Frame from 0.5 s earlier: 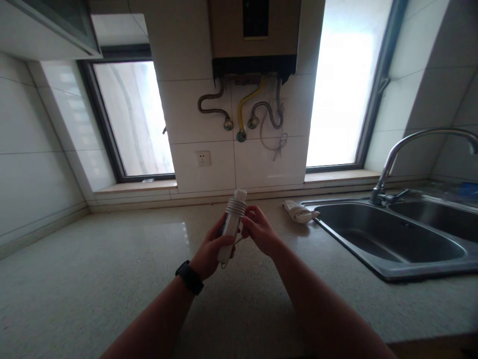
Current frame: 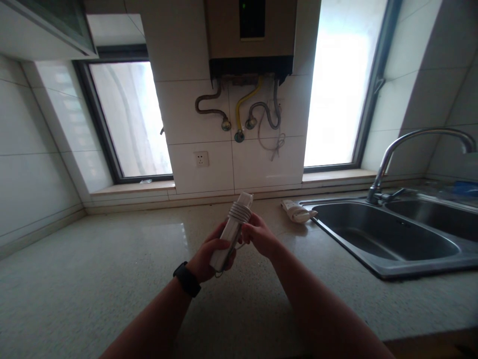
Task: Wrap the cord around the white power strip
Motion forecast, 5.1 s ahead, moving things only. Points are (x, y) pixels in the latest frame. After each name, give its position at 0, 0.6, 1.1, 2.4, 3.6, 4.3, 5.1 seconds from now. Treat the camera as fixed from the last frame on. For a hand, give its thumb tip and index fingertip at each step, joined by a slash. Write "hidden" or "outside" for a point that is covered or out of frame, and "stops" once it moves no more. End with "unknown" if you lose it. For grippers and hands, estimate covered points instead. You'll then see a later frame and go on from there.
white power strip with cord: (232, 229) (234, 231) (238, 225) (238, 219) (226, 220) (225, 227) (226, 238)
left hand: (228, 243)/(237, 224) (226, 245)/(240, 238) (238, 237)/(236, 217) (238, 243)/(227, 212) (228, 236)/(227, 220) (229, 238)/(230, 230) (224, 249)/(236, 244)
right hand: (241, 226)/(237, 221) (240, 230)/(235, 226) (237, 220)/(236, 219) (231, 221)/(234, 218) (231, 226)/(227, 222) (235, 225)/(239, 226) (234, 242)/(234, 229)

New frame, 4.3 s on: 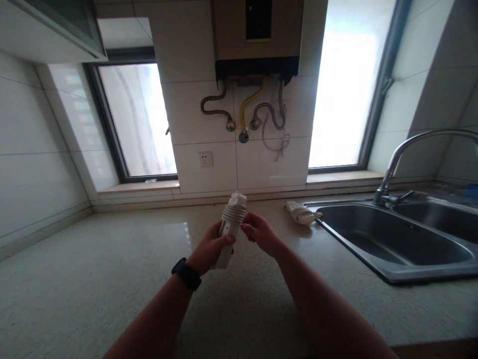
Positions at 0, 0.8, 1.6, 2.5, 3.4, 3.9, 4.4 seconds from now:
white power strip with cord: (230, 227) (231, 238) (239, 229) (234, 221) (233, 228) (236, 233) (237, 232)
left hand: (234, 238)/(234, 230) (229, 249)/(241, 244) (237, 237)/(240, 230) (234, 240)/(226, 210) (234, 242)/(235, 218) (238, 245)/(240, 222) (239, 242)/(238, 220)
right hand: (240, 225)/(243, 226) (239, 242)/(239, 229) (236, 229)/(241, 221) (234, 224)/(239, 221) (238, 232)/(240, 219) stops

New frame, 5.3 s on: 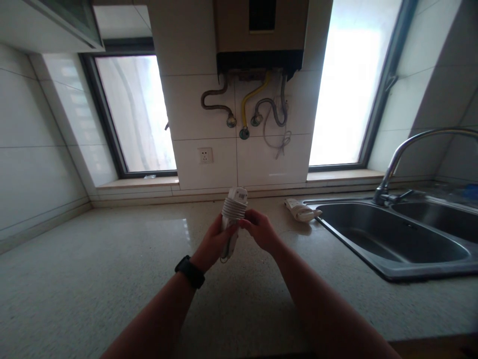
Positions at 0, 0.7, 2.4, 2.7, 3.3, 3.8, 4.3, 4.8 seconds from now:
white power strip with cord: (232, 219) (230, 225) (216, 217) (217, 218) (213, 212) (212, 215) (206, 213) (218, 218)
left hand: (237, 225)/(237, 215) (226, 218)/(238, 223) unknown
right hand: (239, 221)/(239, 219) (239, 223)/(242, 215) (238, 221)/(246, 226) (239, 217)/(248, 224) (234, 222)/(243, 229) (240, 219)/(250, 226) (238, 223)/(245, 229) (242, 228)/(253, 232)

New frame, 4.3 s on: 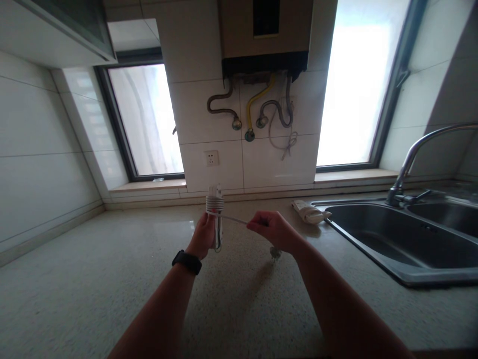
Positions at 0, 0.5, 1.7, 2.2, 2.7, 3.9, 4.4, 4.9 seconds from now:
white power strip with cord: (214, 215) (226, 220) (226, 225) (230, 235) (236, 245) (251, 286) stops
left hand: (215, 210)/(220, 213) (216, 212)/(233, 217) (207, 211)/(236, 226) (208, 219)/(243, 242) (217, 231)/(249, 260) (256, 274)/(241, 291) unknown
right hand: (246, 226)/(253, 231) (251, 230)/(261, 234) (248, 240)/(257, 241) (256, 237)/(266, 239) (256, 245)/(263, 245) (239, 247)/(231, 244) (234, 256)/(231, 241) (240, 270)/(223, 242)

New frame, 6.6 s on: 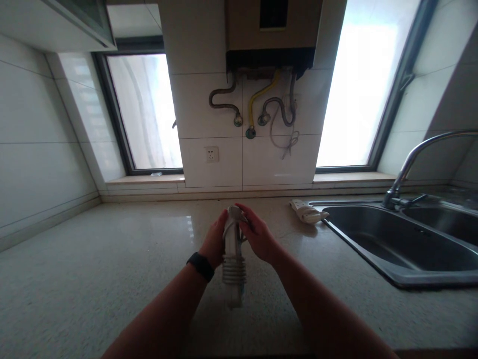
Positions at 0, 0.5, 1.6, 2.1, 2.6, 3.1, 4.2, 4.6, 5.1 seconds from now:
white power strip with cord: (234, 259) (231, 252) (240, 214) (243, 209) (241, 227) (229, 223) (220, 219) (215, 215) (209, 212)
left hand: (228, 211)/(238, 219) (217, 208)/(227, 214) (212, 204)/(219, 206) (236, 234)/(234, 213) (227, 215)/(245, 217) (232, 221)/(231, 212) (231, 222)/(228, 219) (226, 220)/(222, 219) (216, 207)/(217, 213)
right hand: (240, 223)/(236, 205) (235, 228)/(232, 210) (229, 225)/(231, 211) (239, 224)/(235, 215) (246, 230)/(238, 227) (245, 222)/(243, 214) (269, 204)/(275, 213) (267, 205)/(273, 214) (266, 214)/(270, 221)

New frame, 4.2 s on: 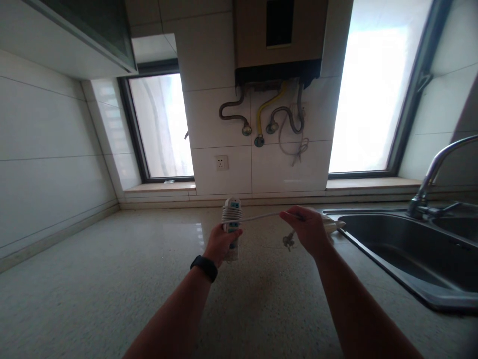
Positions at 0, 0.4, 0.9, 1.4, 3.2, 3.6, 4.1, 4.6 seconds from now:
white power strip with cord: (232, 228) (226, 223) (221, 221) (224, 222) (249, 245) (242, 231) (240, 221) (230, 224)
left hand: (242, 231)/(239, 228) (237, 229)/(233, 228) (227, 216)/(228, 222) (226, 214)/(231, 222) (243, 227)/(262, 244) (248, 226)/(247, 219) (246, 233)/(225, 208) (238, 221)/(234, 221)
right hand: (281, 214)/(287, 223) (278, 215)/(285, 224) (278, 224)/(282, 231) (282, 216)/(284, 225) (270, 241)/(262, 238) (273, 216)/(276, 226) (270, 229)/(278, 237) (259, 241)/(261, 246)

